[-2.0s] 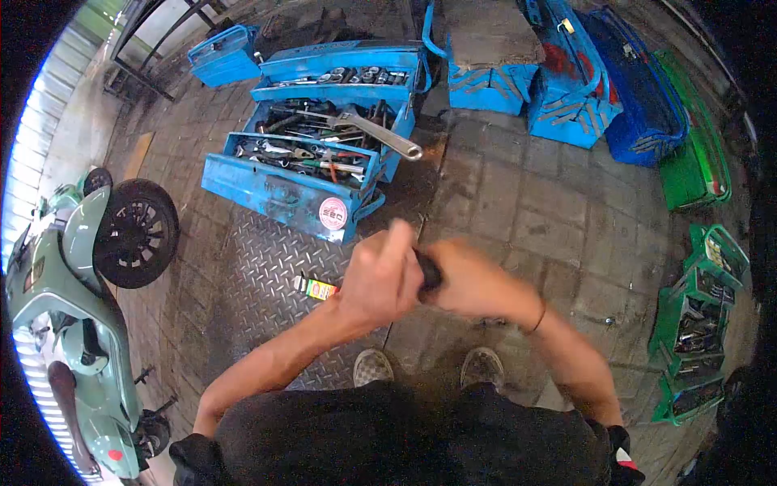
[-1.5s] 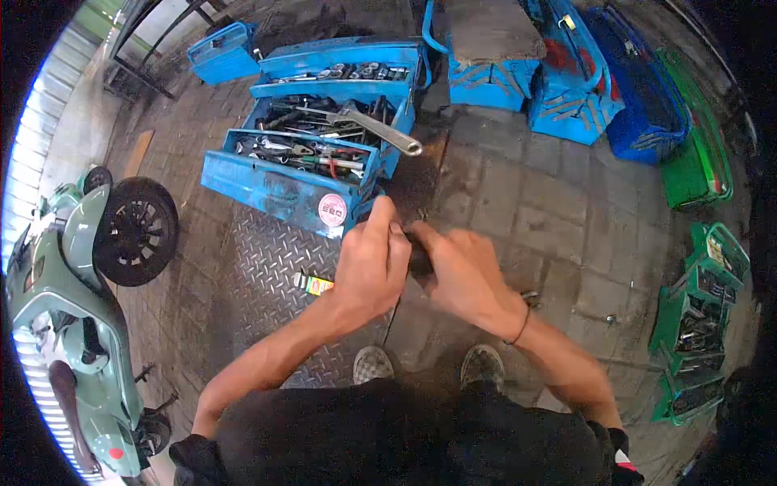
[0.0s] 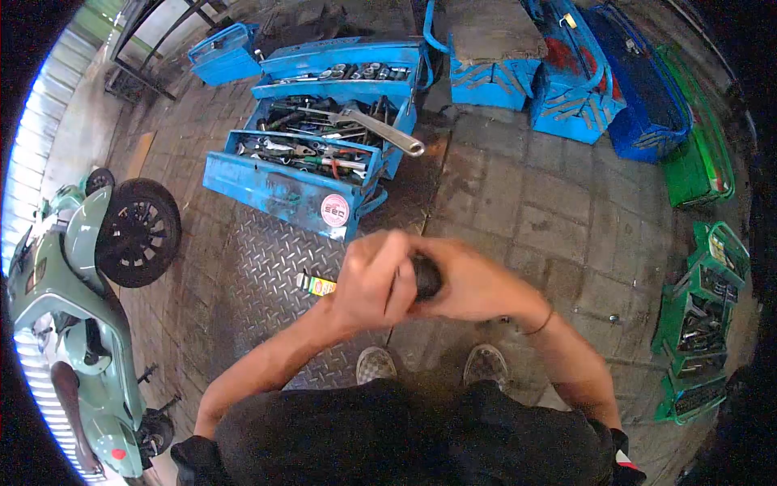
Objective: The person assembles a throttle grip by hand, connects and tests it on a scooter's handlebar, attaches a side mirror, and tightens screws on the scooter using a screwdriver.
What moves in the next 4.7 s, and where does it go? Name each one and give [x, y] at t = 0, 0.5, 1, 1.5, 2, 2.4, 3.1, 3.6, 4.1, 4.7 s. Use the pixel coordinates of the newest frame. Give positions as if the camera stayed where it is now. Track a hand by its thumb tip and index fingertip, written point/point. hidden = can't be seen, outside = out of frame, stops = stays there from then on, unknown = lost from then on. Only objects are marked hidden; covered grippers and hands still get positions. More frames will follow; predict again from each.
black rubber throttle grip: [425, 276] [429, 290] [417, 262] [424, 261] [432, 269] [429, 258] [438, 256] [443, 238] [438, 225] [447, 233]
left hand: [407, 257]/[396, 257] [406, 260]/[401, 264] [392, 234]/[387, 233] [391, 232]/[388, 227] [400, 241]/[395, 236] [392, 229]/[390, 226] [408, 245]/[406, 222] [376, 211]/[378, 207] [358, 205]/[375, 207] [370, 218]/[381, 204]
right hand: [414, 293]/[407, 255] [432, 326]/[420, 286] [427, 285]/[434, 247] [428, 283]/[423, 239] [431, 298]/[418, 255] [427, 281]/[429, 240] [447, 296]/[433, 264] [448, 268]/[452, 209] [469, 241]/[466, 208] [460, 258]/[456, 217]

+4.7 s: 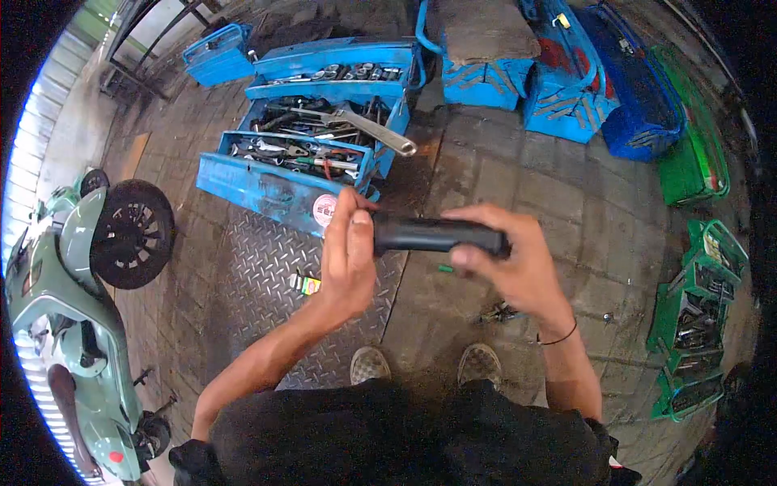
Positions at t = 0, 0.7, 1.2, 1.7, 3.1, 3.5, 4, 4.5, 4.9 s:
black rubber throttle grip: [435, 236] [417, 226] [440, 226] [452, 232] [424, 262] [424, 259] [431, 276] [435, 279] [428, 265]
left hand: [358, 222]/[369, 207] [342, 199]/[337, 175] [368, 197]/[362, 181] [375, 187]/[386, 207] [353, 181]/[383, 206] [403, 245]/[389, 177] [419, 260]/[423, 182] [416, 251]/[428, 177] [405, 227]/[414, 168]
right hand: [447, 260]/[443, 220] [456, 239]/[453, 211] [463, 252]/[458, 213] [476, 263]/[481, 221] [436, 318]/[424, 273] [440, 317]/[409, 249] [433, 333]/[401, 268] [421, 328]/[403, 263] [418, 305]/[405, 254]

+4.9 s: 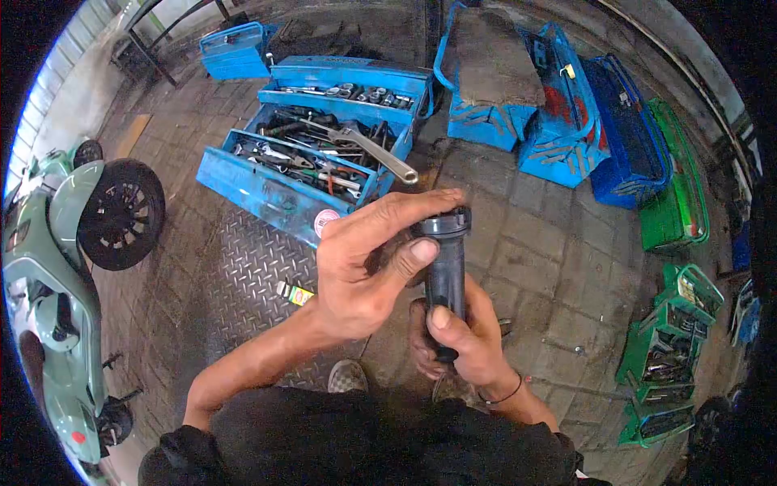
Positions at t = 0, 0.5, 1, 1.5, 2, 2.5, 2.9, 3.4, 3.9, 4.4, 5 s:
black rubber throttle grip: [446, 279] [412, 316] [398, 382] [408, 421] [413, 386] [418, 351] [422, 324] [475, 243] [454, 230] [436, 213] [430, 192]
left hand: [436, 246]/[446, 199] [318, 152]/[433, 156] [368, 320]/[435, 343] [360, 473]/[395, 422] [403, 413]/[401, 432] [419, 308]/[400, 352] [390, 212]/[410, 299] [410, 294]/[423, 142] [380, 283]/[382, 180] [357, 262]/[348, 160] [344, 231]/[336, 160]
right hand: [437, 311]/[418, 270] [434, 344]/[404, 325] [396, 412]/[397, 382] [396, 461]/[384, 421] [389, 463]/[401, 441] [400, 416]/[403, 398] [404, 361]/[416, 355] [491, 264]/[444, 252] [500, 249]/[470, 224] [460, 258]/[466, 165] [458, 232]/[477, 155]

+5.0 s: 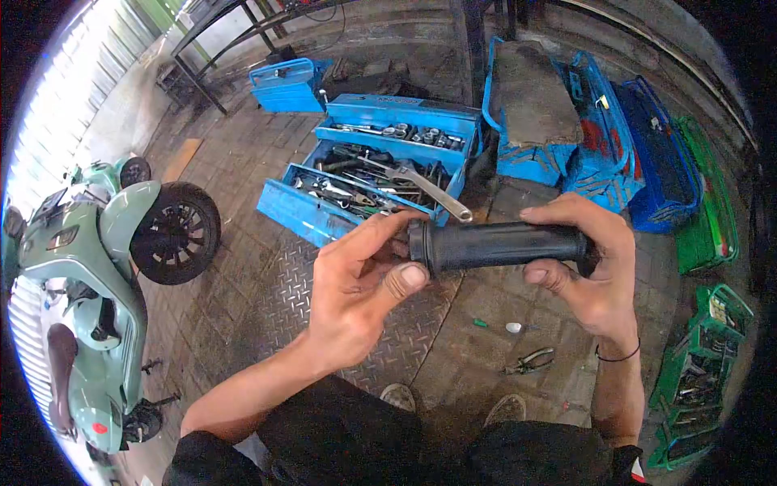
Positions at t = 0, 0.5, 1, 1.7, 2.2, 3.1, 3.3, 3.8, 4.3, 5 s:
black rubber throttle grip: [498, 245] [489, 241] [491, 250] [456, 201] [318, 296] hidden hidden hidden hidden hidden
left hand: [435, 274]/[423, 216] [420, 266]/[416, 221] [436, 289]/[424, 220] [450, 176]/[439, 159] [290, 240]/[313, 245] unknown
right hand: [517, 275]/[531, 215] [512, 272]/[522, 214] [522, 268]/[514, 226] [471, 233]/[470, 207] [587, 378]/[588, 367] unknown

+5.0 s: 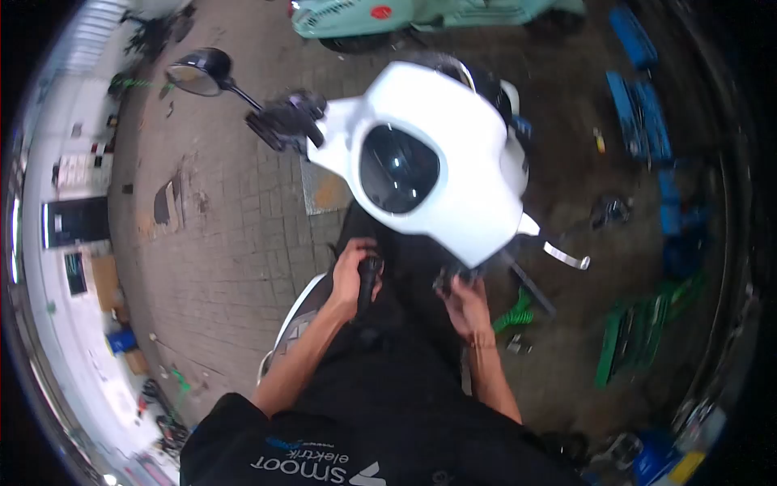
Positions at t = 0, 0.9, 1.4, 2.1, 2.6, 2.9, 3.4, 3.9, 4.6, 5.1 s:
black rubber throttle grip: [367, 283] [385, 309] [385, 308] [407, 313] [404, 312] [403, 310] [409, 314] [413, 319] [423, 330] [413, 332]
black wired throttle switch housing: [447, 282] [459, 279] [443, 277] [463, 277] [464, 277] [465, 276] [468, 277] [470, 280] [469, 290] [461, 299]
left hand: [360, 248]/[376, 246] [386, 285]/[401, 279] [399, 273]/[407, 286] [427, 278]/[436, 291] [428, 278]/[432, 288] [433, 279]/[439, 290] [441, 283]/[444, 294] [448, 286]/[451, 297] [449, 293]/[458, 314] [438, 286]/[451, 315]
right hand: [450, 276]/[454, 263] [450, 280]/[464, 275] [437, 290]/[440, 283] [444, 293]/[453, 289] [443, 292]/[448, 289] [443, 295]/[448, 290] [447, 298]/[450, 292] [452, 302]/[453, 297] [421, 335]/[463, 320] [419, 342]/[442, 330]

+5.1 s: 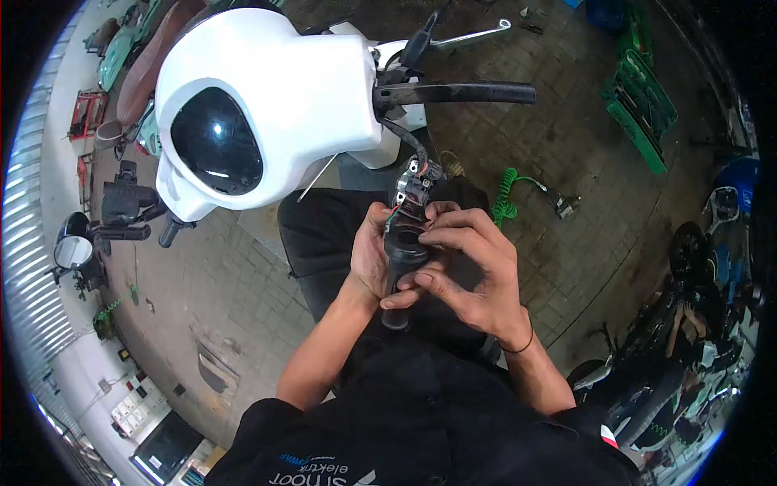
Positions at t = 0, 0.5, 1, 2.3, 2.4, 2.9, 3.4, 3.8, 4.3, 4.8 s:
black rubber throttle grip: [402, 277] [425, 268] [400, 239] [391, 279] [395, 275] [455, 265] [440, 272] [440, 265] [475, 265] [482, 262]
black wired throttle switch housing: [415, 186] [430, 178] [414, 182] [399, 195] [399, 191] [420, 193] [419, 180] [415, 176] [437, 186] [439, 179]
left hand: [382, 201]/[427, 215] [413, 204]/[430, 195] [416, 243]/[400, 218] [380, 214]/[401, 226] [382, 210]/[405, 226] [422, 226]/[422, 204] [385, 166]/[429, 145] [394, 159]/[424, 154] [399, 173]/[426, 171] [395, 165]/[415, 170]
right hand: [421, 282]/[428, 239] [447, 249]/[452, 217] [411, 217]/[429, 187] [360, 116]/[366, 94] [372, 126]/[379, 104] [438, 290]/[457, 245] [435, 295]/[443, 249] [427, 286]/[447, 247] [471, 275]/[488, 218] [483, 262]/[489, 211]

